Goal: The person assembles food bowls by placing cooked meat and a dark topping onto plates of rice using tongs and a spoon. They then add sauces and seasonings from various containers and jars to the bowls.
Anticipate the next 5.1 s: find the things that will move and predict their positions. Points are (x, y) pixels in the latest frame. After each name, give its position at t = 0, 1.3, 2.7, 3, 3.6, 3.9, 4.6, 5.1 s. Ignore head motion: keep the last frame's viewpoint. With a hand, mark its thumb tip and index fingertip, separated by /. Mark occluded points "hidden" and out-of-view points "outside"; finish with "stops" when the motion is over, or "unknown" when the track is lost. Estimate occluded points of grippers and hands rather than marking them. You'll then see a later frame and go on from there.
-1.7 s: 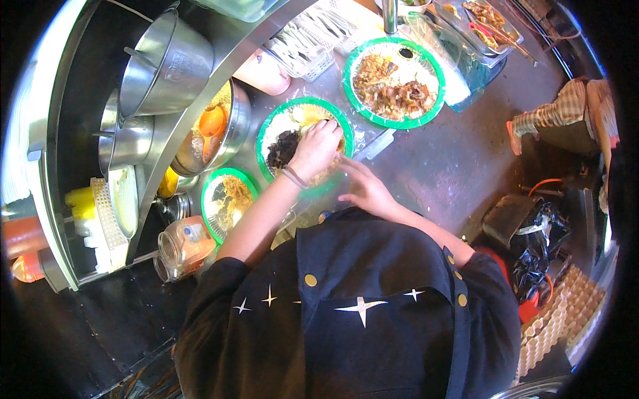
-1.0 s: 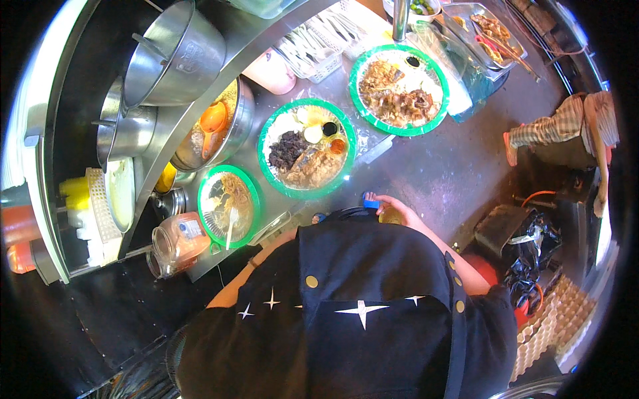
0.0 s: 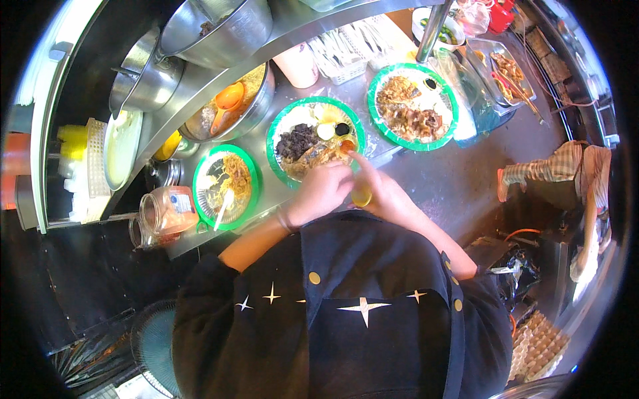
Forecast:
small translucent yellow sauce cup: (360, 195) (396, 234) (398, 210) (372, 171) (307, 178) (267, 188) (140, 223) (145, 206)
small translucent yellow sauce cup: hidden (389, 223) (395, 202) (300, 171) hidden hidden hidden hidden
left hand: (353, 181)/(349, 177) (373, 219)/(383, 203) (394, 204)/(397, 189) (291, 152)/(293, 139) (63, 160)/(62, 158) (72, 138)/(70, 136) (125, 236)/(125, 238) (140, 235)/(140, 236)
right hand: (353, 206)/(353, 156) (389, 209)/(396, 203) (374, 200)/(384, 179) (350, 188)/(355, 166) (300, 205)/(296, 169) (259, 215)/(261, 181) (138, 237)/(146, 224) (149, 221)/(143, 205)

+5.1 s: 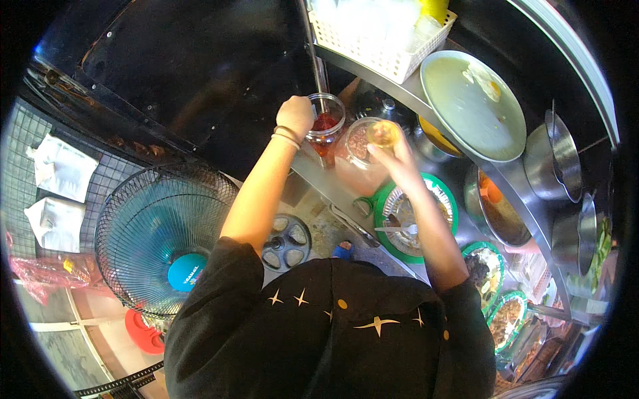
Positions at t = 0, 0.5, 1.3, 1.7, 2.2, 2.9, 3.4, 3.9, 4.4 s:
small translucent yellow sauce cup: (383, 135) (362, 131) (366, 125) (366, 123) (363, 123) (354, 128) (339, 112) (346, 99) (353, 118)
small metal sauce ladle: hidden hidden hidden (319, 120) (322, 127) (302, 104) (303, 76) (322, 91) (312, 121)
left hand: (304, 112)/(301, 111) (315, 110)/(314, 110) (323, 127)/(322, 123) (322, 123)/(321, 122) (325, 128)/(322, 126) (296, 79)/(293, 87) (293, 46)/(289, 55) (317, 109)/(313, 105) (314, 109)/(310, 107)
right hand: (368, 148)/(377, 126) (348, 142)/(366, 118) (353, 136)/(371, 114) (355, 135)/(373, 111) (356, 136)/(372, 120) (349, 141)/(360, 121) (334, 125)/(344, 108) (337, 110)/(345, 97) (345, 130)/(357, 111)

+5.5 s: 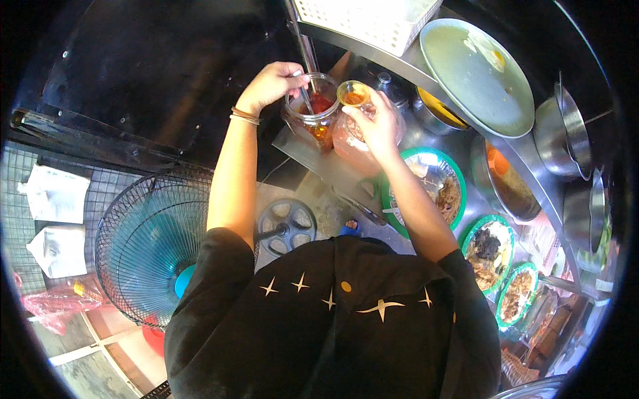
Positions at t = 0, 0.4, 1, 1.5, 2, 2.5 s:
small translucent yellow sauce cup: (352, 95) (351, 97) (339, 101) (347, 97) (356, 96) (480, 237)
small metal sauce ladle: (307, 100) (295, 84) (285, 56) (344, 97) (288, 78) hidden
left hand: (308, 79)/(304, 87) (283, 49)/(279, 62) (272, 17)/(266, 31) (354, 116)/(345, 110) (273, 68)/(271, 76) (364, 101)/(359, 90)
right hand: (344, 109)/(359, 90) (344, 112)/(356, 93) (336, 116)/(347, 96) (339, 110)/(347, 94) (349, 113)/(365, 92) (463, 248)/(487, 228)

